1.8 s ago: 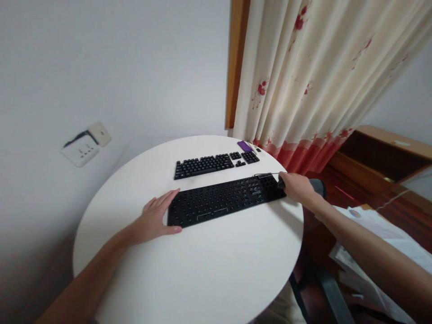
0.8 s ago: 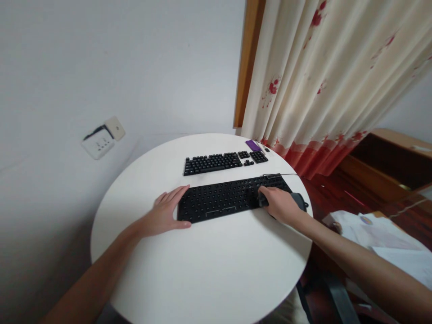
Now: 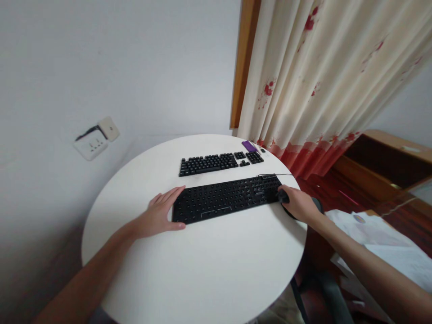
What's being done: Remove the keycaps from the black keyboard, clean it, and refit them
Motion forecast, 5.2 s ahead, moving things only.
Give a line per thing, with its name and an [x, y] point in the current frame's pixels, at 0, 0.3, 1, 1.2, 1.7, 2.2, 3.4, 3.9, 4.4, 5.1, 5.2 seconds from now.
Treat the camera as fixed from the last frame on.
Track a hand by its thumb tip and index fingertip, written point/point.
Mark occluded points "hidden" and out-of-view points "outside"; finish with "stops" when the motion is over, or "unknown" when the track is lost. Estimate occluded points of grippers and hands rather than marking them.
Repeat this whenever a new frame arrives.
gray cleaning cloth: [288, 201] [313, 198] [290, 189] [293, 186] [296, 187] [282, 189] [287, 191] [266, 192] [261, 193] [235, 196] [219, 203]
right hand: [286, 201]/[280, 192] [308, 192]/[306, 189] [287, 187]/[284, 181] [289, 184]/[287, 179] [291, 183]/[289, 179] [280, 189]/[274, 181] [282, 189]/[279, 182] [253, 197]/[245, 190] [255, 196]/[247, 189] [235, 200]/[227, 192] [221, 203]/[211, 196]

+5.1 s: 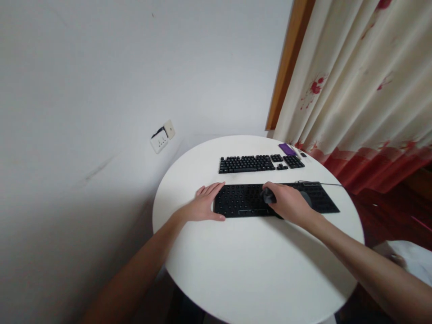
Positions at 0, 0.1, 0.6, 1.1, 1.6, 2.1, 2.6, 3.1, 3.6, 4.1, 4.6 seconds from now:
gray cleaning cloth: [273, 198] [257, 202] [241, 197] [220, 198] [222, 196] [225, 196] [224, 201] [224, 199] [224, 203] [217, 208] [218, 209]
left hand: [224, 220]/[224, 183] [224, 221]/[223, 183] [222, 224]/[223, 183] [218, 226]/[218, 181] stops
right hand: [273, 202]/[265, 193] [259, 202]/[250, 194] [236, 199]/[228, 191] [220, 200]/[210, 194] [217, 200]/[212, 195] [226, 199]/[217, 194] [225, 204]/[215, 201] [224, 202]/[213, 198] [226, 204]/[215, 202] [218, 212]/[209, 208] [219, 209]/[209, 208]

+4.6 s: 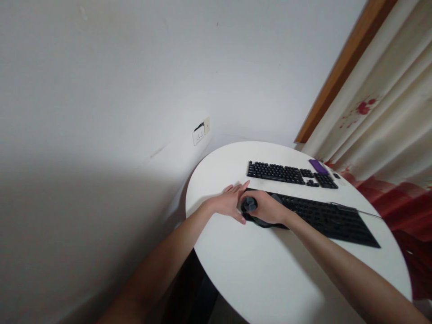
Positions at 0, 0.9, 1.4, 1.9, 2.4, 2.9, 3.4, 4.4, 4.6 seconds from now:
gray cleaning cloth: [251, 208] [286, 210] [298, 211] [311, 193] [300, 169] [309, 134] [300, 150] [302, 153] [302, 153]
left hand: [245, 225]/[249, 181] [244, 219]/[250, 179] [269, 185]/[270, 183] [314, 180]/[312, 173] [280, 163]/[275, 159] [250, 158]/[246, 155] [250, 159]/[245, 156] [252, 170]/[252, 169] [251, 175]/[252, 171]
right hand: [252, 208]/[243, 204] [278, 208]/[276, 196] [307, 190]/[300, 182] unknown

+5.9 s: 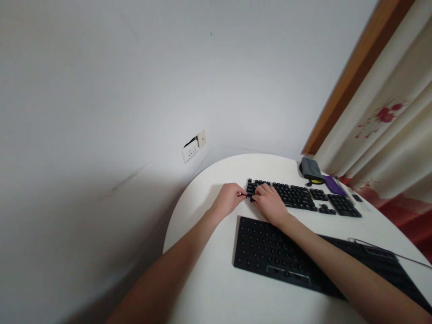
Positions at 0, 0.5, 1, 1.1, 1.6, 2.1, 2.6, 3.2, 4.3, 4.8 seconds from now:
small black keycap: [244, 194] [244, 198] [252, 247] [250, 249] [247, 259] [246, 259] [244, 261] [242, 265] stops
small black keycap: [252, 199] [257, 204] [267, 252] [265, 256] [263, 259] [263, 258] [264, 258] [262, 260] [252, 262] [255, 260]
left hand: [245, 197]/[249, 195] [245, 199]/[245, 199] [252, 250]/[255, 248] [248, 253]/[252, 252] [245, 261]/[252, 262] [245, 262]/[252, 262] [243, 264]/[248, 261] [239, 268]/[245, 257] [241, 270]/[242, 257] [242, 271]/[243, 254]
right hand: [255, 202]/[255, 202] [259, 209]/[255, 206] [270, 257]/[265, 253] [268, 261]/[263, 256] [266, 264]/[260, 259] [265, 265]/[261, 261] [265, 265]/[261, 262] [264, 266]/[261, 264] [257, 269]/[252, 267] [259, 262]/[254, 261]

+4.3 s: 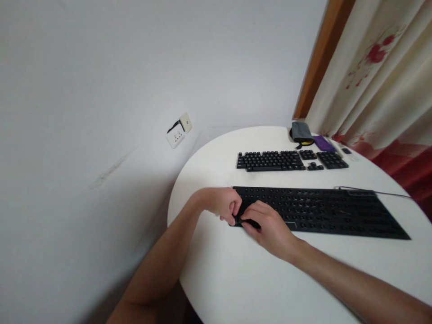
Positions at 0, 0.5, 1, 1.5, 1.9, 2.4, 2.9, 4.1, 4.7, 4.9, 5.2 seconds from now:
small black keycap: [249, 169] [249, 169] [249, 169] [249, 169] [249, 169] [249, 169] [249, 169] [249, 172] [259, 189] [260, 196] [255, 212]
left hand: [233, 227]/[233, 217] [233, 227]/[234, 215] [234, 228]/[234, 215] [233, 229]/[233, 215] [233, 226]/[232, 213] [232, 227]/[232, 212] [235, 217]/[233, 207] [249, 175]/[251, 172] [256, 192]/[254, 189] [260, 200]/[255, 196] [255, 183]/[253, 190]
right hand: [245, 223]/[241, 223] [247, 218]/[243, 218] [244, 224]/[241, 228] [245, 227]/[244, 228] [244, 227]/[239, 222] [241, 229]/[236, 225] [242, 225]/[238, 221] [275, 191]/[268, 192] [267, 193]/[265, 192] [260, 200]/[262, 200] [255, 212]/[254, 211]

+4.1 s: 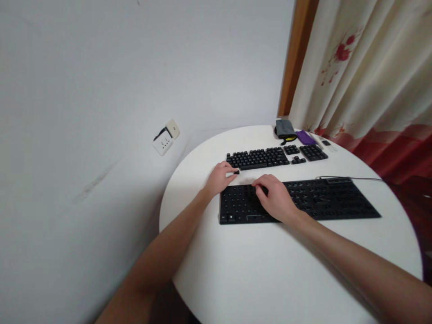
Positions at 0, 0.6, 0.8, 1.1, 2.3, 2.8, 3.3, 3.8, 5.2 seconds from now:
small black keycap: [236, 172] [245, 187] [245, 194] [241, 209] [238, 218] stops
black spacebar keycap: [255, 167] [255, 167] [255, 167] [255, 167] [255, 167] [255, 167] [255, 167] [255, 167] [263, 205]
left hand: [236, 175]/[238, 172] [242, 190]/[241, 187] [245, 197]/[241, 194] [240, 181]/[240, 188] [237, 174]/[240, 187] [241, 177]/[242, 184] [242, 179]/[246, 180] [249, 168]/[251, 166] [258, 206]/[260, 204]
right hand: [259, 188]/[252, 189] [251, 190]/[250, 189] [245, 197]/[247, 197] [241, 209]/[240, 209] [239, 223]/[243, 223] [240, 222]/[248, 226] [248, 201]/[248, 206] [271, 176]/[271, 182] [274, 207]/[270, 205]

